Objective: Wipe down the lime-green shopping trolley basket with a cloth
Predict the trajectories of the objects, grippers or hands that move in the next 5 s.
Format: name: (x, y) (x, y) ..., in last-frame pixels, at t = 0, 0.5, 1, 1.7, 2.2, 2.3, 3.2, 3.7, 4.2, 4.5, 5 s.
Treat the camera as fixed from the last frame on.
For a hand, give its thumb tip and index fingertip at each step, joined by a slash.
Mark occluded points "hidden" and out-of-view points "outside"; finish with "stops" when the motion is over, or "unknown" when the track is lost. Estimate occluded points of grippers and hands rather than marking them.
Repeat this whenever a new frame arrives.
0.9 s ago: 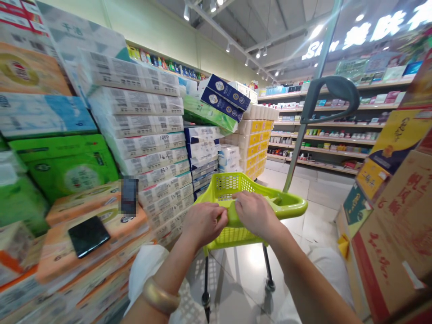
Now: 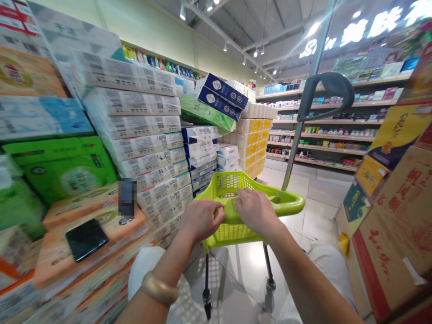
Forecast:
small white cloth: hidden (266, 202) (264, 202) (259, 201) (261, 203) (261, 204) hidden hidden hidden (270, 207) (268, 215)
left hand: (220, 210)/(220, 214) (222, 210)/(220, 217) (223, 212)/(218, 223) (221, 213)/(217, 224) (222, 213)/(216, 226) (221, 213)/(216, 225) (222, 215)/(215, 227) (220, 215)/(214, 228) (218, 214)/(212, 228) (213, 215)/(209, 227) (212, 210)/(222, 194)
right hand: (238, 198)/(235, 196) (237, 205)/(231, 203) (239, 207)/(232, 202) (244, 208)/(235, 202) (246, 207)/(239, 200) (239, 208)/(231, 203) (226, 205)/(219, 205) (237, 211)/(229, 205) (247, 214)/(238, 205) (272, 211)/(265, 201) (246, 225)/(236, 212)

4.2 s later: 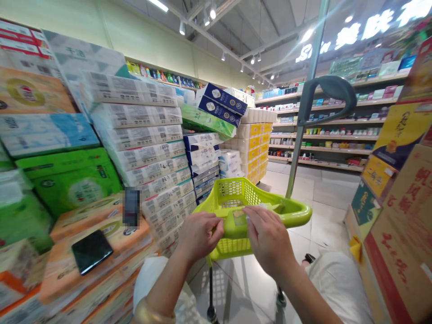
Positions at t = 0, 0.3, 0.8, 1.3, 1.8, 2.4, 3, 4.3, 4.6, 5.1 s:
lime-green shopping trolley: (239, 203) (240, 206) (238, 205) (239, 211) (239, 213) (223, 209) (227, 214) (221, 219) (222, 220) (228, 220)
small white cloth: hidden (274, 213) (273, 222) (272, 230) (269, 244) (264, 206) (246, 205) (236, 170) (235, 172) (233, 196)
left hand: (222, 222)/(217, 236) (217, 223)/(213, 235) (216, 218)/(225, 201) (228, 220)/(236, 215) (221, 220)/(229, 216) (248, 216)/(250, 187) (238, 212)/(239, 185) (216, 195)/(217, 158) (219, 195)/(220, 158) (226, 210)/(224, 182)
right hand: (251, 221)/(242, 212) (277, 217)/(269, 207) (250, 233)/(240, 220) (272, 230)/(259, 223) (262, 243)/(250, 239) (260, 196)/(256, 188) (242, 197)/(239, 192) (235, 152)/(227, 156) (228, 155)/(222, 160) (229, 192)/(229, 185)

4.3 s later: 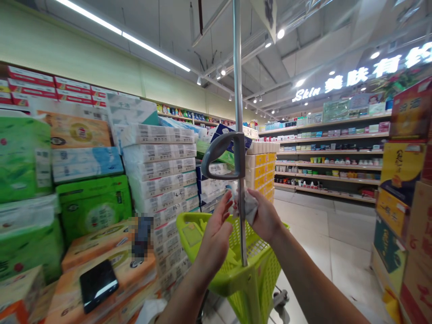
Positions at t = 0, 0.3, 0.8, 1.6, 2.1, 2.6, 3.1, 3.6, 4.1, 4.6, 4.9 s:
lime-green shopping trolley: (235, 250) (235, 252) (240, 253) (234, 253) (233, 252) (226, 253) (223, 257) (228, 258) (242, 243) (247, 245) (246, 247)
small white cloth: (247, 203) (246, 205) (244, 227) (239, 214) (235, 190) (214, 175) (220, 145) (239, 204) (242, 245) (235, 263) (236, 263)
left hand: (231, 226)/(230, 192) (233, 226)/(233, 192) (238, 242)/(235, 214) (232, 243)/(231, 208) (233, 236)/(228, 200) (216, 211)/(209, 173) (209, 212)/(208, 173) (215, 219)/(204, 180) (238, 258)/(240, 232) (231, 262)/(234, 238) (229, 263)/(229, 241)
right hand: (246, 188)/(239, 190) (240, 190)/(235, 194) (241, 224)/(240, 217) (234, 218)/(238, 206) (230, 195)/(240, 177) (220, 189)/(219, 168) (221, 150)/(202, 137) (235, 197)/(236, 190) (237, 245)/(235, 240) (236, 268)/(230, 257) (237, 268)/(234, 264)

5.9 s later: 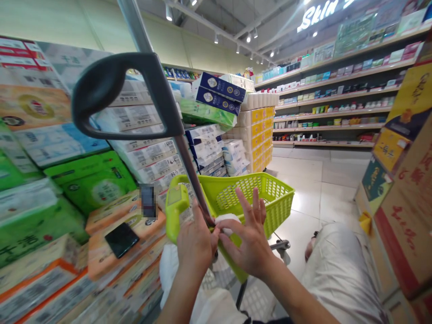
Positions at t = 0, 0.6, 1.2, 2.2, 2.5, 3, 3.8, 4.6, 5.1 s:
right hand: (223, 234)/(219, 226) (229, 229)/(220, 219) (226, 224)/(220, 221) (224, 223)/(218, 223) (233, 217)/(227, 220) (227, 222)/(221, 223) (232, 220)/(226, 221) stops

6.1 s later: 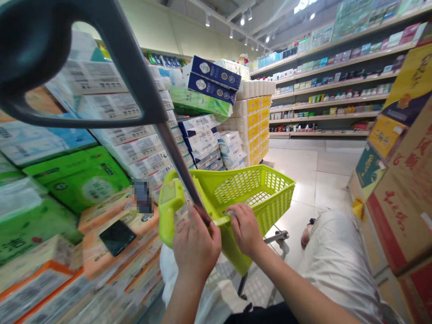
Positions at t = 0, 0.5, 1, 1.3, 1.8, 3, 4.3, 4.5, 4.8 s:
small white cloth: (230, 214) (230, 220) (235, 220) (245, 215) (250, 213) (224, 222) (214, 228) (229, 218) (218, 224)
left hand: (207, 221)/(192, 198) (207, 221)/(192, 199) (207, 220)/(190, 200) (207, 220)/(190, 201) (206, 218)/(189, 199) (204, 219)/(186, 201) (201, 220)/(185, 204) (199, 219)/(183, 200) (216, 228)/(212, 205)
right hand: (233, 217)/(225, 213) (232, 231)/(226, 211) (237, 234)/(228, 229) (244, 225)/(237, 217) (250, 222)/(244, 213) (230, 227)/(221, 217) (216, 231)/(207, 223) (230, 221)/(225, 217) (220, 231)/(214, 223)

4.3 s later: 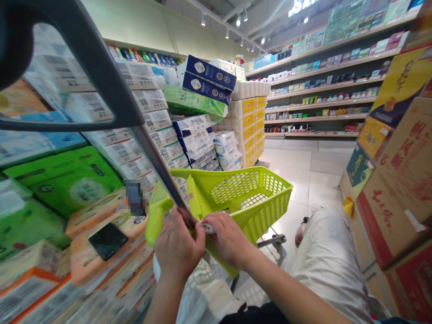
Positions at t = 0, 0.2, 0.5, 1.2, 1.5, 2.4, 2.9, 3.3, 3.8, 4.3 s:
small white cloth: (209, 229) (224, 218) (212, 225) (238, 214) (227, 220) stops
left hand: (195, 221)/(178, 205) (193, 220)/(177, 201) (210, 229)/(206, 206) (217, 233)/(220, 218) (218, 234)/(221, 221) stops
right hand: (210, 232)/(202, 224) (224, 222)/(220, 218) (214, 232)/(208, 224) (238, 218)/(232, 213) (229, 226)/(222, 219) (230, 228)/(222, 218) (231, 228)/(222, 219) stops

